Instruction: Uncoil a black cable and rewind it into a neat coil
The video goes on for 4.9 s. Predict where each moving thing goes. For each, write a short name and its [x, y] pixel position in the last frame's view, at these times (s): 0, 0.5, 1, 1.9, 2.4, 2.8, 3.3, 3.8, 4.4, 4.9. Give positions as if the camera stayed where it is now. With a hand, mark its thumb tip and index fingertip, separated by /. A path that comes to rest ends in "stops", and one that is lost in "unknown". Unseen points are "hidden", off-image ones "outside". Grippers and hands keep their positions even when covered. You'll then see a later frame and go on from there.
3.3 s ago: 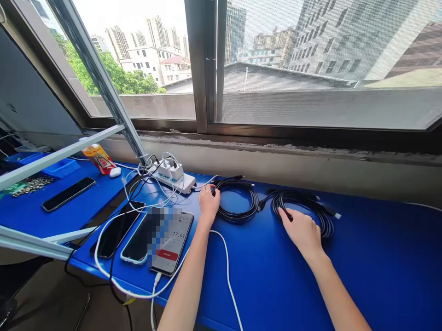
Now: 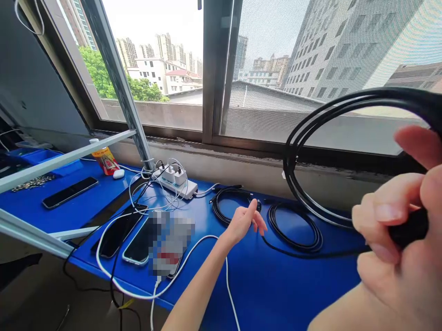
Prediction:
black HDMI cable: [363, 161] [363, 177] [363, 198] [303, 162] [323, 183] [336, 194] [342, 220] [320, 213] [305, 215] [304, 194]
left hand: [256, 197]/[266, 232] [279, 218]/[287, 237] [264, 183]/[266, 189] [191, 139]/[195, 152] [240, 135]/[245, 156] [271, 146]/[270, 185] [343, 199]/[317, 224] [371, 236]/[313, 245] [289, 152]/[275, 186] [258, 146]/[248, 180]

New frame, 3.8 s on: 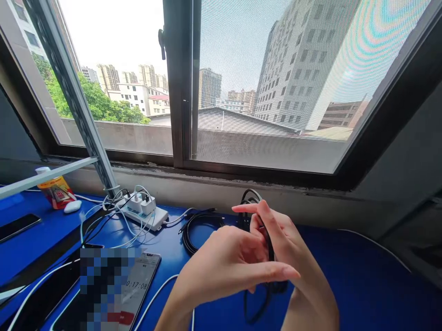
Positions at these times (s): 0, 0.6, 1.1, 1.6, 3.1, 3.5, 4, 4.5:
black HDMI cable: [262, 246] [247, 251] [244, 229] [238, 231] [219, 234] [231, 224] [223, 231] [216, 235]
left hand: [298, 268]/[259, 283] [225, 191]/[217, 224] [200, 186]/[192, 220] [260, 221]/[249, 236] [188, 181]/[183, 210] [196, 177]/[187, 206] [152, 176]/[157, 201] [162, 179]/[158, 217]
right hand: [258, 200]/[229, 212] [260, 201]/[237, 206] [279, 196]/[270, 182] [247, 198]/[234, 190] [302, 185]/[280, 203] [286, 204]/[282, 207] [301, 186]/[315, 184] [258, 193]/[265, 170]

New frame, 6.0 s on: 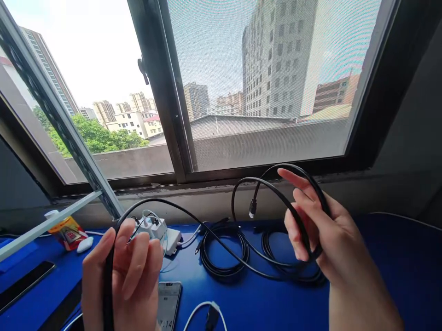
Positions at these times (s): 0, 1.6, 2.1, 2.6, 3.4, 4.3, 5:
black HDMI cable: [259, 225] [239, 241] [274, 228] [279, 250] [286, 243] [265, 213] [293, 230]
right hand: [290, 185]/[268, 173] [241, 202]/[241, 179] [281, 221]/[273, 187] [287, 224]/[309, 188] unknown

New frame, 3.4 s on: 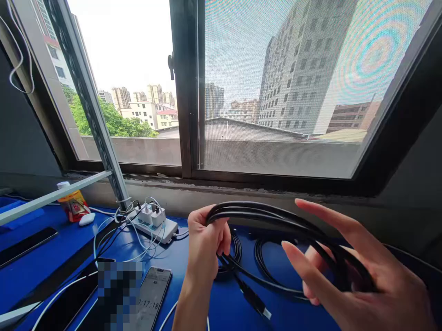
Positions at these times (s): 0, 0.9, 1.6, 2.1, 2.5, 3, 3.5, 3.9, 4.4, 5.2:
black HDMI cable: [283, 244] [267, 216] [290, 236] [292, 230] [258, 212] [246, 229] [238, 224] [237, 224] [239, 225] [242, 226]
left hand: [239, 205]/[215, 241] [232, 197]/[210, 227] [267, 227]/[266, 245] [273, 216]/[287, 233] [228, 193]/[229, 208] [239, 204]/[234, 223] [219, 189]/[215, 218] [222, 195]/[222, 200] [221, 199]/[223, 198] [237, 201]/[240, 194]

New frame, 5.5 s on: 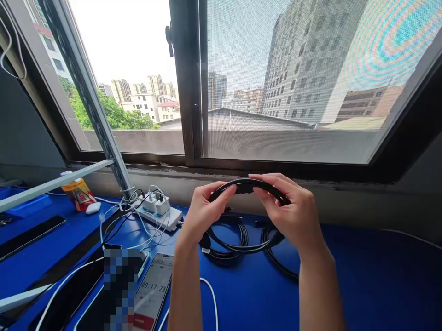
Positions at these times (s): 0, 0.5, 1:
black HDMI cable: [247, 213] [234, 215] [232, 225]
left hand: [242, 185]/[242, 194] [230, 179]/[226, 212] [226, 191]/[226, 199]
right hand: [253, 186]/[245, 181] [245, 179]/[238, 196] [225, 189]/[232, 185]

